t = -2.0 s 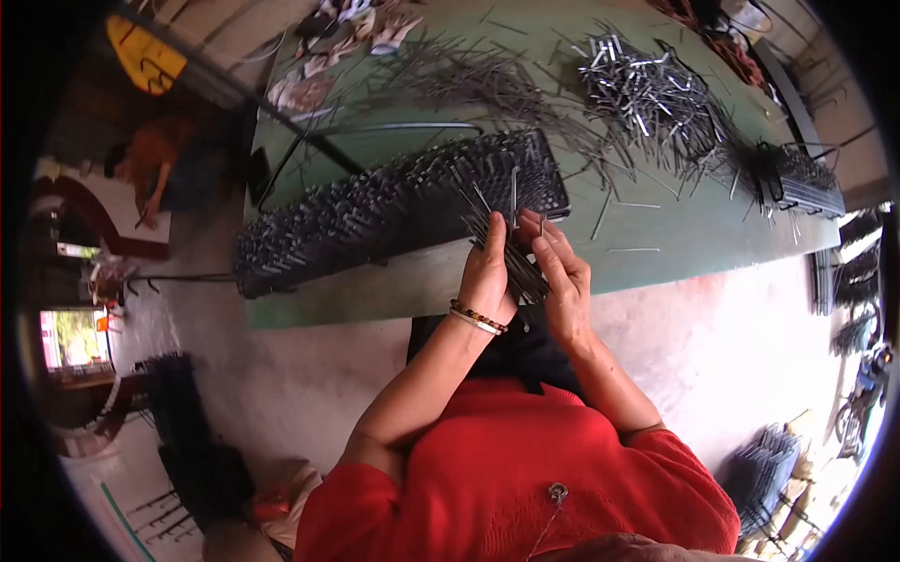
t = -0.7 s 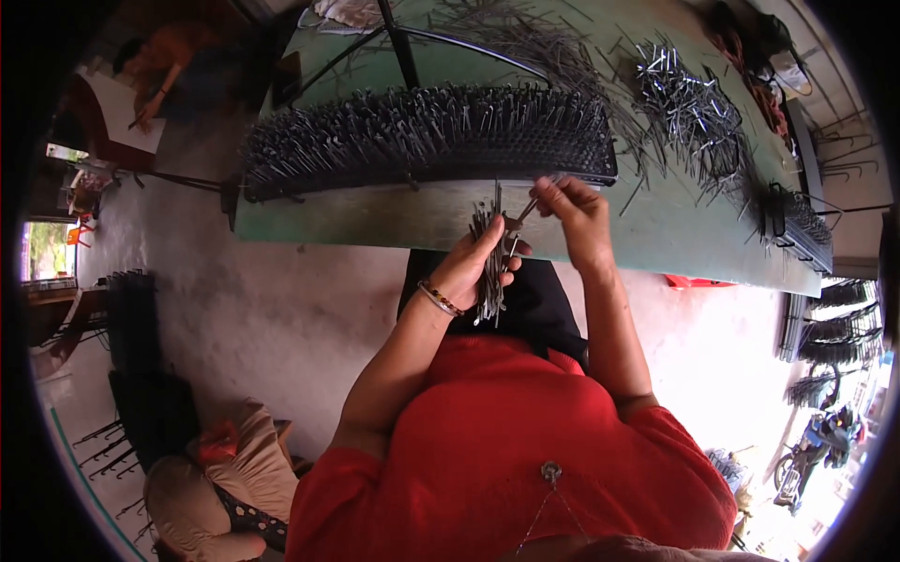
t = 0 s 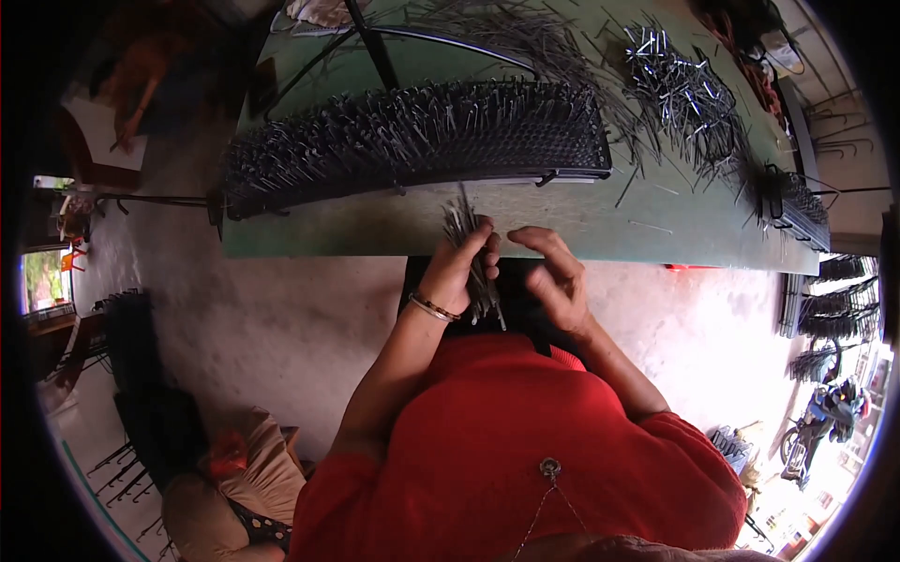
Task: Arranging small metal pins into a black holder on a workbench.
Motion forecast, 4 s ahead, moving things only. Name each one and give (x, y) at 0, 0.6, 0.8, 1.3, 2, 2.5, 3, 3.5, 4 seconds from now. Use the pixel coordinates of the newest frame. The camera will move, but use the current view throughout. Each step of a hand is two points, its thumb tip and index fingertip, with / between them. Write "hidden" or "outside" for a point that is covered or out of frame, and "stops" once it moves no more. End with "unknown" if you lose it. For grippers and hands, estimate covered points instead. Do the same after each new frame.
bundle of metal pins: (474, 259) (503, 233) (497, 231) (488, 247) (449, 253) (461, 248) stops
left hand: (487, 228)/(494, 230) (525, 231)/(513, 208) (529, 228)/(526, 226) (506, 239)/(516, 244) (468, 243)/(478, 242) (478, 237)/(479, 225) (478, 245)/(483, 234) stops
right hand: (527, 281)/(518, 239) (524, 226)/(499, 223) (513, 221)/(492, 219) (528, 179)/(508, 190) (531, 135)/(521, 141) (480, 203)/(479, 203) (489, 104)/(485, 91) (453, 114)/(449, 97) (458, 123)/(453, 105)

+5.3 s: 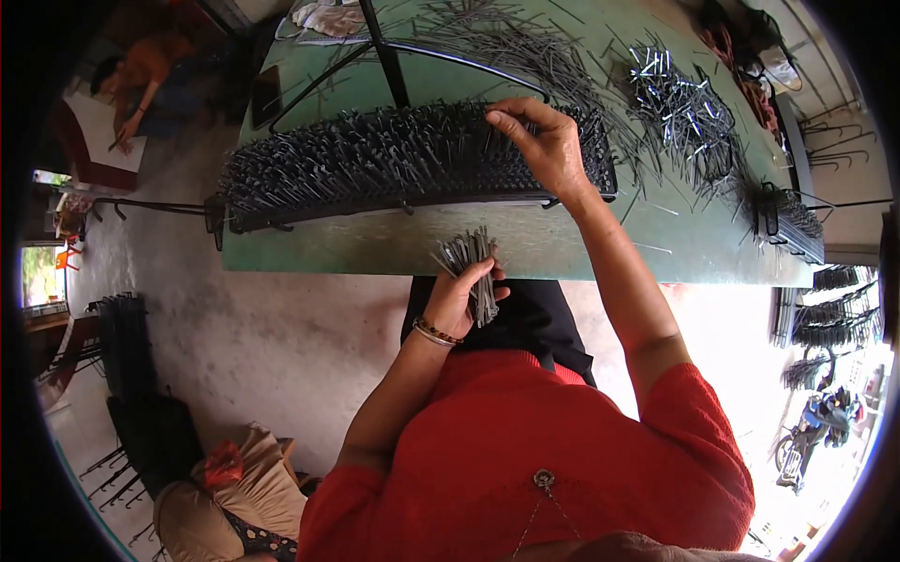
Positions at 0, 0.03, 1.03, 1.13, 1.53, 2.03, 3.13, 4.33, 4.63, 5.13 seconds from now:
right hand: (494, 120)/(495, 113) (494, 122)/(494, 114) (494, 139)/(490, 125) (492, 137)/(487, 125) (492, 139)/(488, 126) (488, 132)/(482, 117) (532, 148)/(532, 134) (483, 200)/(483, 198) (503, 136)/(501, 126) (469, 141)/(466, 127)

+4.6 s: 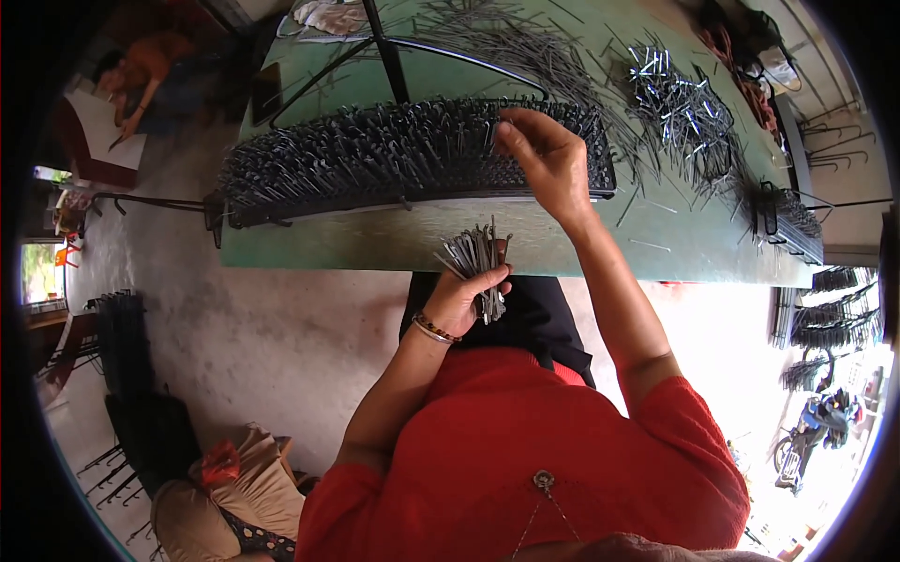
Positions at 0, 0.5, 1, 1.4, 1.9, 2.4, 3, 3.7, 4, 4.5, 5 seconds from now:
small pinch of metal pins: hidden hidden hidden hidden hidden hidden hidden (494, 217) (489, 205) (496, 153) (491, 224)
left hand: (500, 269)/(501, 249) (491, 266)/(493, 251) (495, 267)/(499, 258) (498, 267)/(503, 263) (482, 266)/(495, 248) (492, 266)/(491, 248) (487, 256)/(489, 244) (486, 252)/(490, 250) (473, 234)/(483, 237) (473, 242)/(481, 237) (478, 246)/(478, 245)
right hand: (501, 132)/(499, 122) (468, 137)/(464, 122) (471, 148)/(464, 134) (471, 143)/(462, 129) (483, 145)/(464, 130) (466, 151)/(457, 139) (470, 208)/(472, 201) (497, 172)/(498, 179) (492, 162)/(496, 172) (515, 108)/(519, 119) (484, 175)/(493, 180)

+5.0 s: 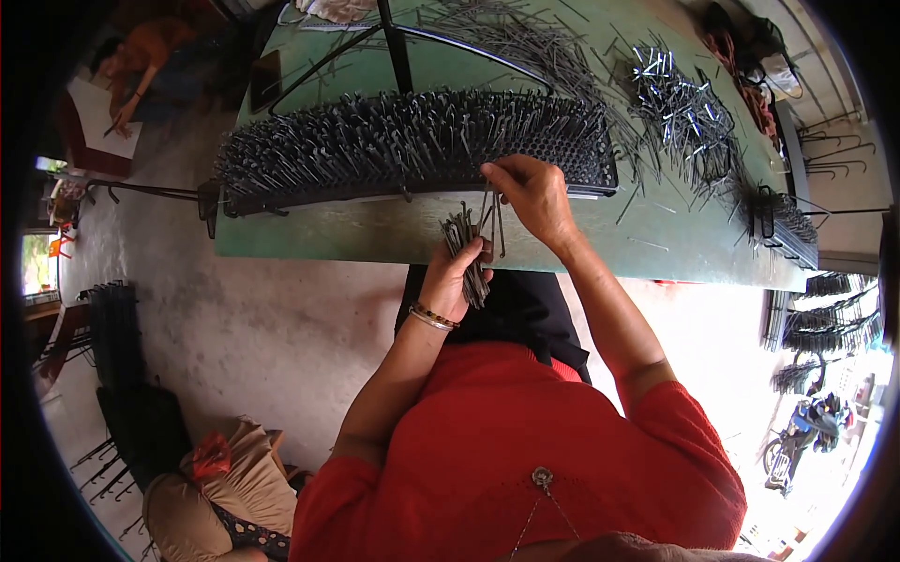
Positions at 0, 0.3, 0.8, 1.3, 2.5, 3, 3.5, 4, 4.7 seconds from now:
small pinch of metal pins: (492, 218) (504, 145) hidden hidden hidden hidden hidden hidden hidden
right hand: (488, 168)/(496, 174) (515, 103)/(523, 106) (496, 102)/(509, 96) (476, 116)/(487, 108) (487, 120)/(499, 118) (492, 129)/(499, 123) (463, 142)/(434, 128) (469, 145)/(450, 130) (474, 194)/(477, 188)

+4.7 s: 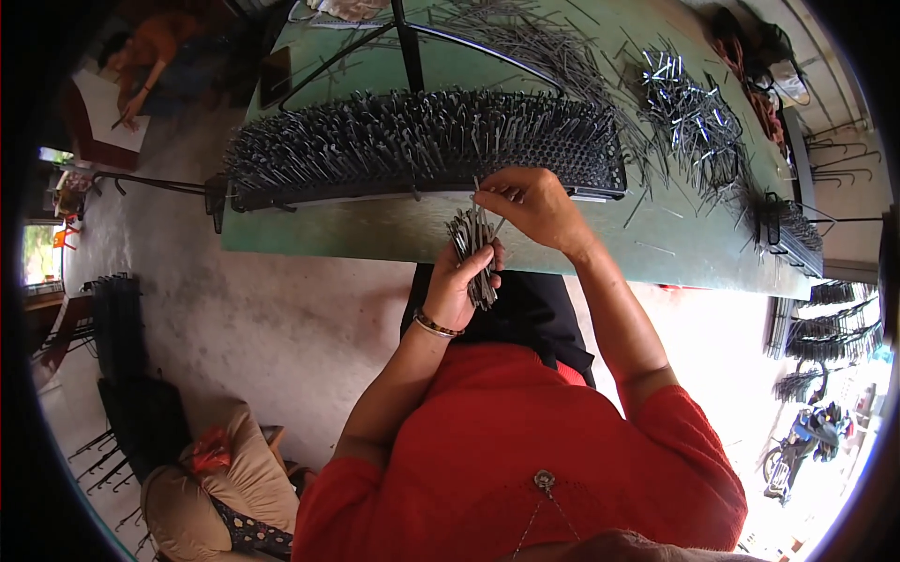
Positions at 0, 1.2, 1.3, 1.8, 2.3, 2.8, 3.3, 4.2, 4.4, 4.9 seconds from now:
left hand: (486, 247)/(490, 238) (481, 249)/(482, 235) (480, 248)/(482, 235) (473, 241)/(474, 228) (490, 255)/(492, 238) (492, 257)/(492, 241) (492, 257)/(492, 240) (485, 249)/(492, 237) (486, 251)/(498, 239) (491, 252)/(498, 241)
right hand: (483, 195)/(486, 189) (458, 139)/(453, 124) (458, 141)/(453, 127) (476, 194)/(478, 184) (486, 112)/(485, 98) (479, 114)/(478, 101) (467, 142)/(465, 128) (507, 116)/(509, 111) (495, 115)/(498, 106) (481, 133)/(480, 119)

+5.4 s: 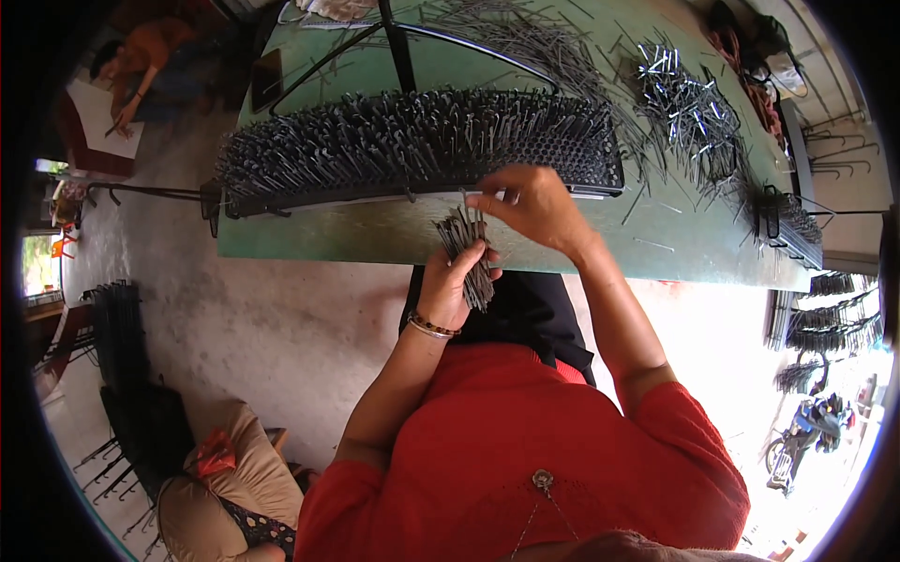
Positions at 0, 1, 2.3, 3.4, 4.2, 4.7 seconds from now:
bundle of metal pins: (470, 257) (474, 261) (476, 261) (468, 261) (455, 271) (450, 266)
left hand: (477, 242)/(484, 234) (483, 249)/(490, 238) (485, 250)/(499, 239) (479, 251)/(489, 235) (461, 252)/(472, 240) (456, 247)/(472, 237)
right hand: (479, 194)/(487, 185) (487, 130)/(486, 120) (449, 124)/(451, 112) (450, 150)/(441, 130) (468, 183)/(463, 185) (434, 128)/(434, 120)

